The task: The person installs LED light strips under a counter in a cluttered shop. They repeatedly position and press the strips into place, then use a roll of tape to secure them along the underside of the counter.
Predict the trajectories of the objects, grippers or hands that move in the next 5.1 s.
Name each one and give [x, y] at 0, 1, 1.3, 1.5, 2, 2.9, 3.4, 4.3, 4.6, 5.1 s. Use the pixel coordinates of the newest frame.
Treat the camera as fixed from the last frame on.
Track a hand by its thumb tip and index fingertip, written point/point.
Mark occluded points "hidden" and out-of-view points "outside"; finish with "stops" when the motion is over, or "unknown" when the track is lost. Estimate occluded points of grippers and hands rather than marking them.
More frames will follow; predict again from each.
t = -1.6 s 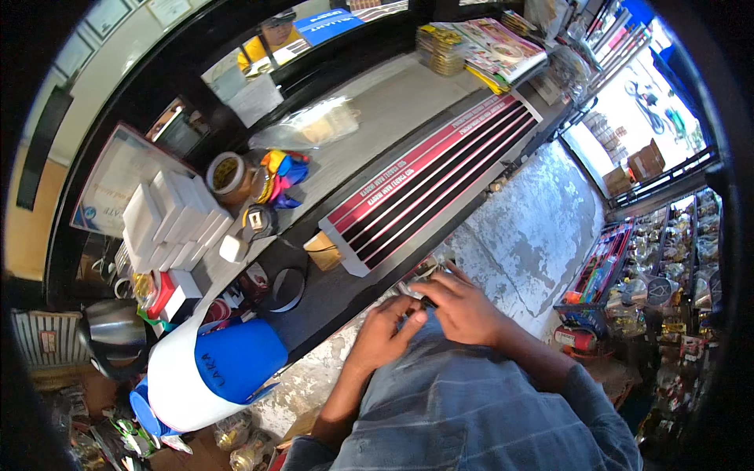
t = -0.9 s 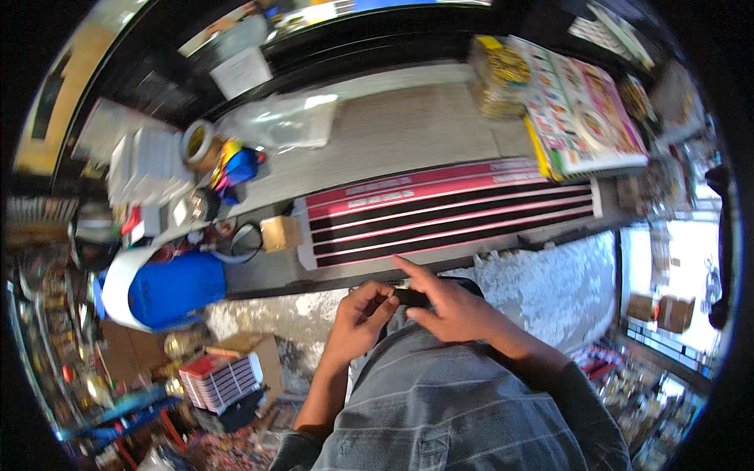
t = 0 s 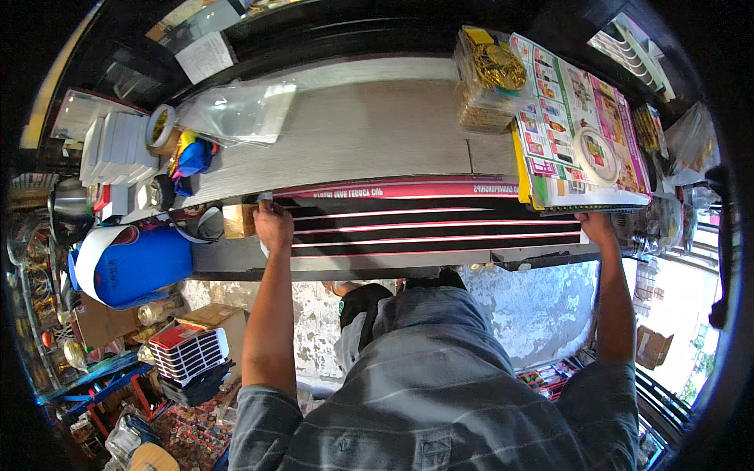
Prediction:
long black strip with white backing: [430, 203] [420, 192] [425, 191] [420, 191] [419, 189] [425, 185] stops
left hand: [278, 208]/[272, 205] [269, 204]/[266, 213] [268, 203]/[264, 208] [269, 202]/[263, 207] [266, 203]/[256, 212] [301, 280]/[294, 274] [309, 213]/[290, 191] stops
right hand: [578, 212]/[580, 201] [579, 195]/[585, 184] [578, 194]/[584, 183] [578, 194]/[585, 183] [578, 195]/[584, 184] [542, 249]/[545, 241] [534, 279]/[538, 269] [545, 285]/[548, 274] stops

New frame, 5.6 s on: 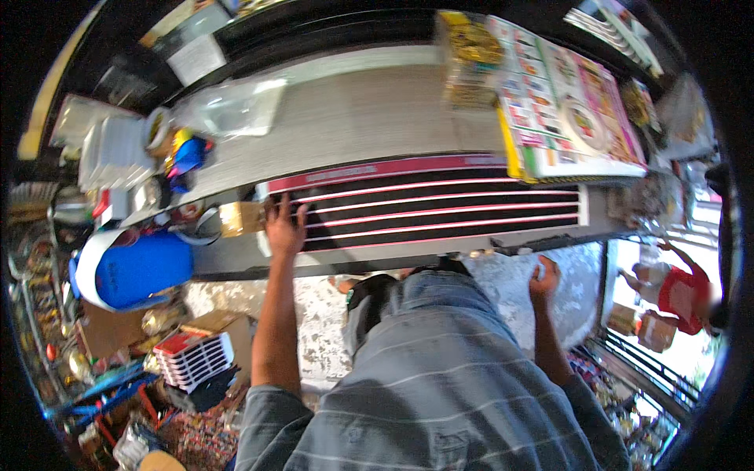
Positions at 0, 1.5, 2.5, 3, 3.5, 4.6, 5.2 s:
long black strip with white backing: [201, 226] [209, 223] [202, 360] [370, 384] outside outside [378, 404]
left hand: [306, 208]/[287, 191] [231, 239]/[222, 230] [211, 351]/[211, 344] [356, 362]/[359, 357] [342, 415]/[329, 405] [201, 462]/[206, 454] [203, 342]/[208, 333]
right hand: [538, 268]/[541, 256] [450, 251]/[447, 233] [408, 281]/[399, 267] [381, 329]/[348, 318] [368, 440]/[334, 416] outside/[382, 470] [523, 368]/[530, 363]

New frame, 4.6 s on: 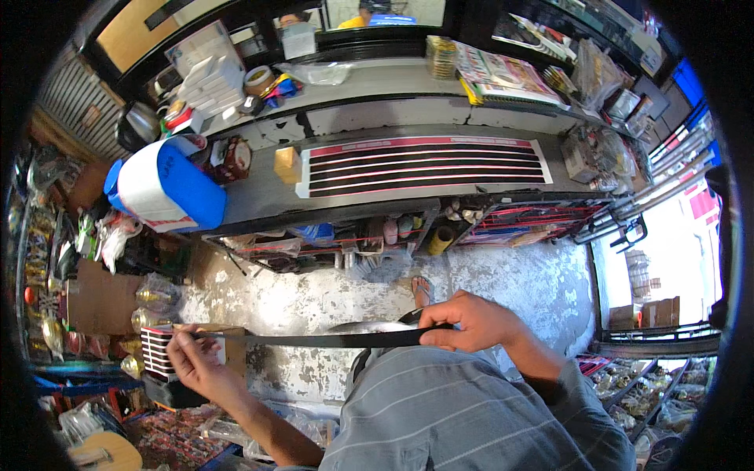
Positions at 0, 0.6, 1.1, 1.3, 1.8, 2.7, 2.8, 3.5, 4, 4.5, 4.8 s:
long black strip with white backing: [324, 340] [399, 265] [436, 176] [431, 164] [415, 156] [415, 156] [415, 157] [417, 153] [426, 150] stops
left hand: [180, 337]/[192, 329] [220, 267]/[227, 264] [292, 185]/[291, 184] [305, 169]/[304, 168] [301, 160]/[294, 166] [311, 174]/[305, 161] [312, 173]/[308, 159] [313, 172]/[312, 159] [306, 170]/[302, 164] [301, 173]/[299, 166] [300, 173]/[299, 167]
right hand: [422, 343]/[425, 339] [530, 259]/[535, 259] [563, 180]/[565, 179] [562, 166]/[563, 164] [559, 158]/[561, 149] [551, 156]/[554, 148] [551, 156]/[554, 148] [549, 155]/[552, 147] [550, 153]/[553, 145] [541, 150]/[545, 143] [539, 148]/[543, 141]

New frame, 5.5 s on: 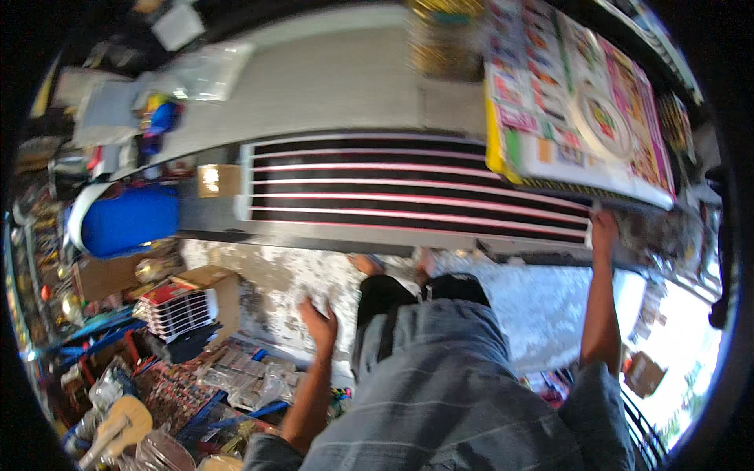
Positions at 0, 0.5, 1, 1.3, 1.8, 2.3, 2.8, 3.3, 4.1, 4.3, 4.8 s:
left hand: [327, 303]/[306, 295] [303, 299]/[294, 296] [275, 172]/[261, 163] [278, 166]/[264, 159] [277, 169]/[262, 159] [265, 173]/[256, 162] [263, 175]/[256, 160] [263, 177]/[255, 162] [256, 179]/[252, 165] [256, 176]/[253, 163] [259, 207]/[254, 191]
right hand: [592, 213]/[596, 217] [598, 217]/[600, 220] [593, 256]/[594, 253] [581, 295]/[582, 294] [579, 301]/[581, 298] [585, 222]/[591, 219] [585, 179]/[594, 172] [588, 179]/[598, 173] [588, 179]/[598, 173] [596, 179]/[607, 175] [588, 199]/[598, 192]

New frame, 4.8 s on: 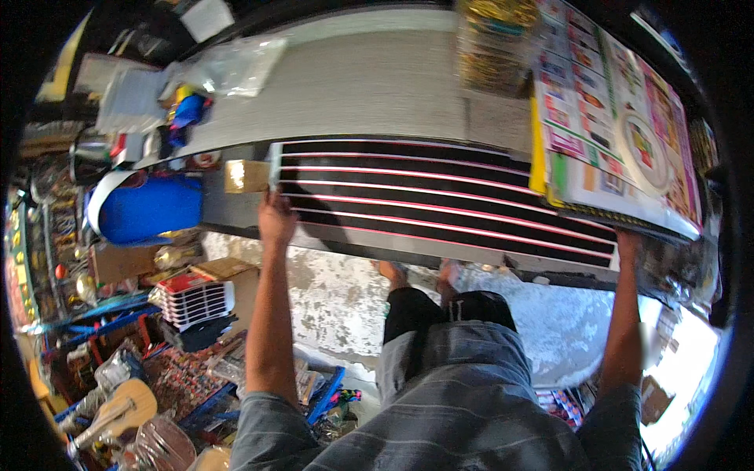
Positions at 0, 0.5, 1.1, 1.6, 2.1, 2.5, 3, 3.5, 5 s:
left hand: [286, 206]/[281, 189] [293, 192]/[289, 173] [292, 191]/[289, 173] [292, 191]/[288, 172] [303, 191]/[295, 169] [314, 195]/[309, 174] [295, 205]/[279, 193] [297, 199]/[286, 186] [292, 200]/[282, 185]
right hand: [614, 219]/[625, 213] [616, 221]/[625, 209] [621, 212]/[632, 202] [624, 207]/[638, 196] [616, 217]/[626, 203] [620, 218]/[629, 209] [621, 266]/[623, 263] [613, 280]/[616, 275] [618, 246]/[623, 239]

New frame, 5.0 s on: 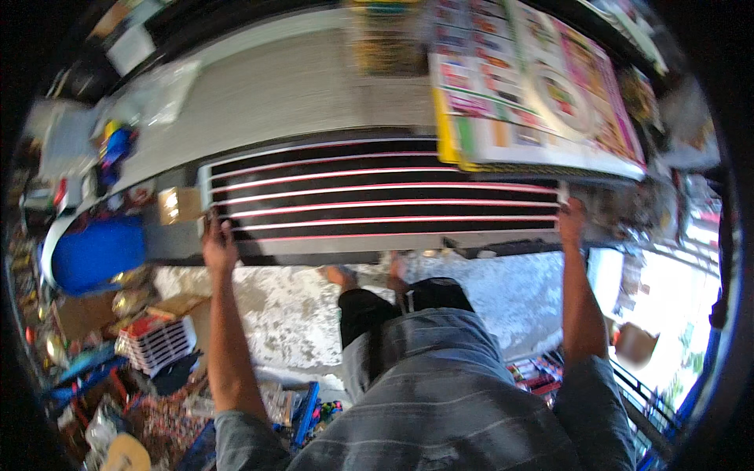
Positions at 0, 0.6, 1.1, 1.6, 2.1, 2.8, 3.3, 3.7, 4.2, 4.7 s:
left hand: [226, 222]/[215, 208] [220, 240]/[211, 231] [221, 243]/[216, 231] [218, 245]/[207, 237] [306, 313]/[291, 310] [217, 232]/[217, 219] [221, 228]/[222, 217] [222, 226]/[223, 218] [221, 233]/[221, 218] [223, 236]/[225, 219]
right hand: [562, 208]/[566, 199] [557, 284]/[561, 278] [551, 282]/[556, 276] [554, 244]/[562, 229] [468, 257]/[467, 244] [397, 289]/[399, 282] [409, 336]/[411, 333] [400, 333]/[401, 329] [394, 315]/[395, 306] [259, 254]/[256, 233]

